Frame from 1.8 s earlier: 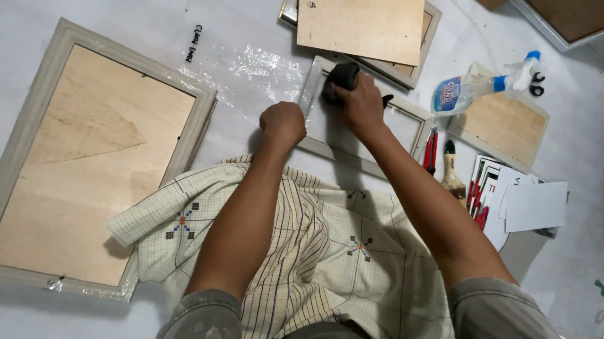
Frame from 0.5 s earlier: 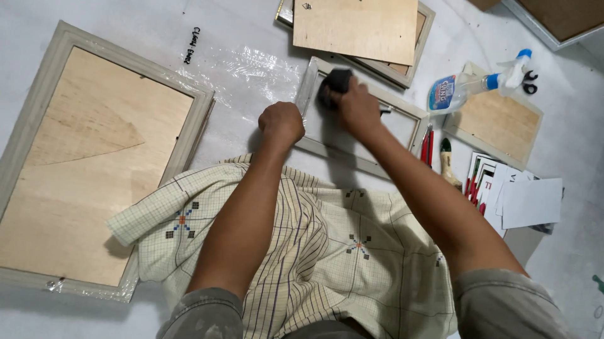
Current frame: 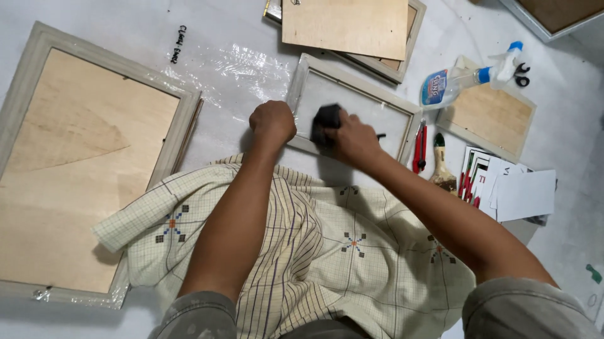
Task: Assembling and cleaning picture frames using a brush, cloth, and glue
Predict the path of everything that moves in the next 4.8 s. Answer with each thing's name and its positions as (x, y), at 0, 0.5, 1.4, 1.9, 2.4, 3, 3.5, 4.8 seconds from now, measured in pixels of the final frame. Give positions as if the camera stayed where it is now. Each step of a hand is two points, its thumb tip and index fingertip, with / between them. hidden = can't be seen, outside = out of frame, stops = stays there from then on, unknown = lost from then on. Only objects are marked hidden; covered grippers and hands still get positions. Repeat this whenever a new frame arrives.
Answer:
black cleaning cloth: (326, 123) (336, 135) (356, 125) (363, 140) (379, 112) (387, 114) (376, 147) (382, 157)
left hand: (280, 129)/(279, 124) (282, 127)/(278, 121) (284, 127)/(279, 121) (283, 128)/(279, 121) (285, 126)/(277, 119) (333, 160)/(342, 121) (330, 159)/(333, 125) (330, 151)/(334, 124)
right hand: (328, 143)/(324, 132) (341, 148)/(335, 145) (367, 138)/(367, 135) (371, 162)/(361, 152) (383, 133)/(375, 124) (387, 137)/(380, 120) (379, 160)/(378, 154) (384, 176)/(382, 167)

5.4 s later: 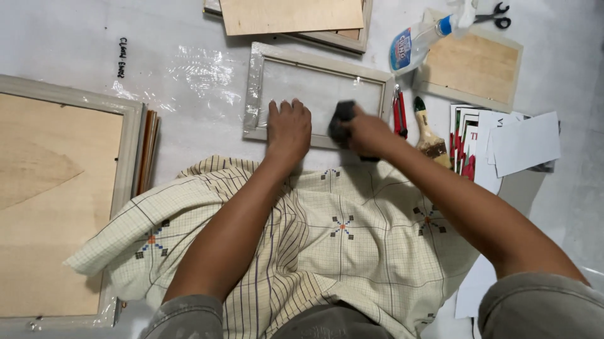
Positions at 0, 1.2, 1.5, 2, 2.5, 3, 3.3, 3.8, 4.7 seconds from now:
black cleaning cloth: (343, 121) (309, 90) (290, 114) (271, 116) (303, 96) (287, 107) (331, 97) (435, 123) (437, 138)
left hand: (299, 128)/(302, 110) (265, 97)/(259, 73) (257, 104)/(243, 83) (254, 105)/(248, 90) (253, 107)/(247, 86) (253, 108)/(246, 88) (254, 107)/(246, 85) (251, 104)/(239, 81) (272, 141)/(258, 142)
right hand: (351, 143)/(347, 132) (310, 103)/(321, 104) (300, 124)/(306, 122) (290, 129)/(291, 125) (311, 115)/(308, 111) (285, 127)/(287, 120) (329, 116)/(322, 93) (420, 132)/(432, 121) (372, 146)/(372, 136)

